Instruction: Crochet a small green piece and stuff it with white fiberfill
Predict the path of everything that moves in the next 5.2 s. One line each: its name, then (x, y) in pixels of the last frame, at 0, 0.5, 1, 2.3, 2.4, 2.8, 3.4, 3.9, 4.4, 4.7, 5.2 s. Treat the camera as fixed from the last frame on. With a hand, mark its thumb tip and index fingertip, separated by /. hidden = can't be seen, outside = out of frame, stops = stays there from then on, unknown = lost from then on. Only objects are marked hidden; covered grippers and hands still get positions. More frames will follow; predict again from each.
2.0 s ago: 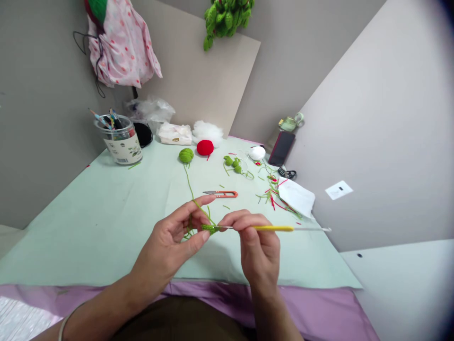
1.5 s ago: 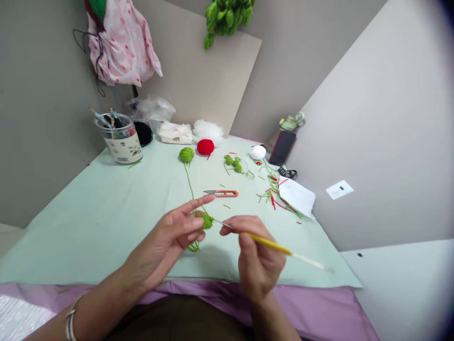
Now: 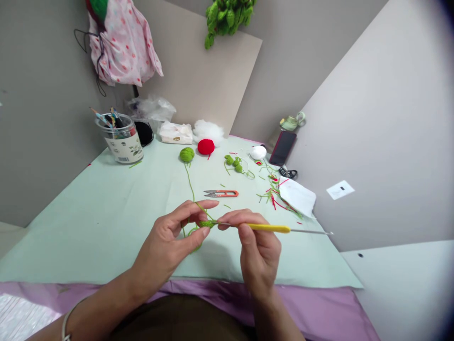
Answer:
yellow-handled crochet hook: (268, 227) (266, 239) (230, 262) (236, 271) (267, 241) (232, 260) (256, 215) (268, 234) (230, 272) (258, 223) (267, 222)
left hand: (211, 224)/(216, 203) (209, 214)/(214, 196) (213, 215)/(219, 202) (212, 220)/(214, 196) (208, 215)/(212, 196) (214, 217)/(214, 197) (212, 217)/(214, 200) (208, 221)/(213, 203) (210, 217)/(213, 197) (210, 217)/(216, 200) (206, 218)/(213, 201)
right hand: (242, 223)/(228, 225) (234, 228)/(222, 223) (220, 228)/(208, 222) (222, 235)/(211, 226) (234, 229)/(225, 222) (216, 230)/(208, 221) (237, 214)/(229, 214) (237, 227)/(224, 225) (218, 235)/(207, 226) (236, 219)/(224, 218) (244, 221)/(231, 224)

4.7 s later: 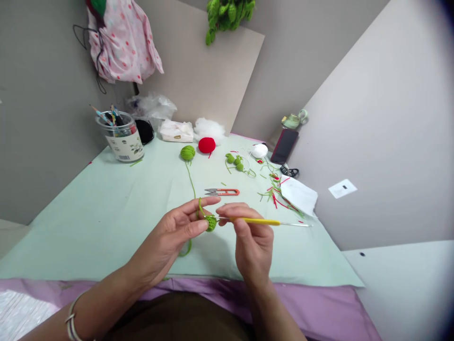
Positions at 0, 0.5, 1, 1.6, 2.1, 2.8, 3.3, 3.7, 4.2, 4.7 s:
yellow-handled crochet hook: (260, 222) (269, 221) (249, 244) (255, 220) (264, 216) (234, 272) (251, 233) (257, 221) (248, 223) (258, 211)
right hand: (238, 217)/(225, 217) (245, 220)/(233, 222) (221, 225)/(211, 221) (231, 216)/(223, 213) (242, 215)/(230, 219) (219, 235)/(209, 229) (221, 222)/(213, 218) (235, 216)/(226, 216) (226, 218)/(218, 216) (243, 209)/(231, 214)

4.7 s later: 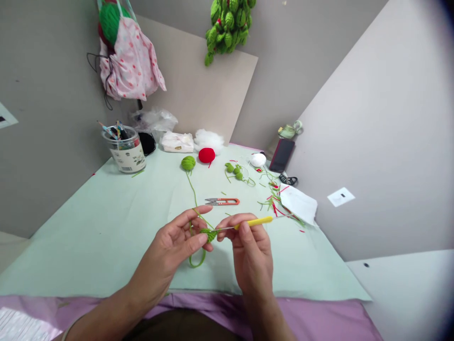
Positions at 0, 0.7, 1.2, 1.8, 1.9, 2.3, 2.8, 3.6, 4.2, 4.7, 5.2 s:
yellow-handled crochet hook: (256, 223) (257, 224) (253, 229) (258, 241) (252, 260) (224, 280) (240, 255) (256, 232) (251, 233) (250, 234) (248, 227)
left hand: (211, 228)/(211, 208) (207, 231)/(210, 209) (209, 233)/(207, 203) (206, 233)/(207, 211) (204, 233)/(207, 213) (211, 228)/(212, 207) (213, 226)/(210, 205) (211, 228)/(217, 206) (215, 236)/(216, 214) (216, 237)/(219, 220) (213, 232)/(210, 205)
right hand: (242, 221)/(230, 226) (241, 223)/(230, 225) (236, 225)/(225, 227) (230, 235)/(217, 237) (223, 242)/(209, 241) (215, 246)/(202, 240) (215, 234)/(206, 229) (236, 229)/(229, 228) (228, 229)/(221, 230) (227, 229)/(219, 229) (231, 226)/(224, 226)

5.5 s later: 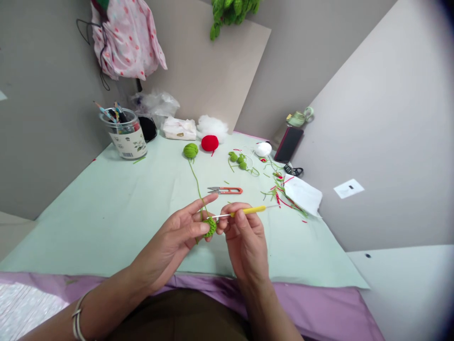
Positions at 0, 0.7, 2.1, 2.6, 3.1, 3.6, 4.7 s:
yellow-handled crochet hook: (250, 210) (254, 221) (269, 219) (271, 233) (249, 276) (227, 275) (266, 225)
small green crochet piece: (211, 226) (214, 228) (210, 227) (209, 224) (213, 221) (214, 223) (207, 218)
left hand: (214, 220)/(218, 194) (219, 225)/(222, 199) (212, 227)/(219, 205) (209, 227)/(219, 206) (218, 219)/(214, 192) (216, 220)/(214, 196) (211, 212)/(215, 198)
right hand: (238, 208)/(230, 212) (235, 217)/(226, 220) (250, 220)/(236, 222) (241, 226)/(228, 225) (222, 240)/(215, 233) (222, 237)/(208, 230) (240, 220)/(229, 217)

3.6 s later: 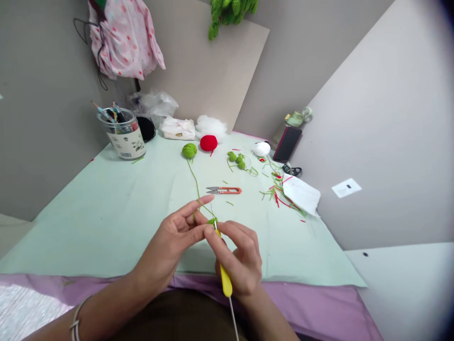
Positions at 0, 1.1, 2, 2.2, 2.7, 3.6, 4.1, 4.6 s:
yellow-handled crochet hook: (225, 275) (264, 224) (265, 218) (261, 251) (251, 222) (252, 210) (254, 251) (252, 225)
left hand: (215, 220)/(213, 196) (209, 212)/(214, 198) (210, 220)/(213, 202) (212, 219)/(210, 196) (210, 215)/(214, 198) (212, 220)/(212, 198) stops
right hand: (220, 237)/(206, 230) (238, 219)/(228, 217) (243, 217)/(229, 218) (228, 233)/(215, 227) (233, 217)/(221, 215) (238, 210)/(227, 213) (223, 231)/(209, 226) (229, 218)/(219, 217)

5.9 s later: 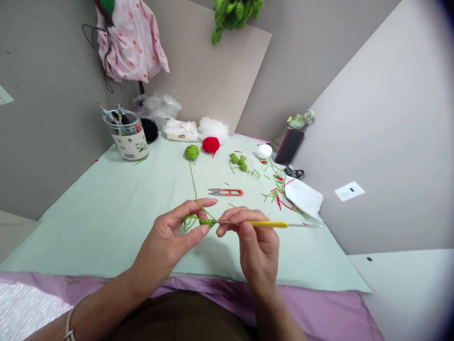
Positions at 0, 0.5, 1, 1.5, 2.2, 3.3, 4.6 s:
yellow-handled crochet hook: (267, 224) (268, 225) (251, 251) (257, 220) (267, 217) (227, 275) (256, 220)
left hand: (211, 222)/(214, 205) (209, 214)/(212, 195) (214, 215)/(219, 202) (219, 225)/(219, 203) (212, 220)/(215, 203) (212, 217)/(218, 202) (216, 213)/(215, 195)
right hand: (243, 221)/(230, 225) (241, 222)/(231, 221) (226, 231)/(219, 222) (236, 216)/(228, 215) (249, 214)/(238, 216) (218, 241)/(210, 235) (234, 215)/(226, 215)

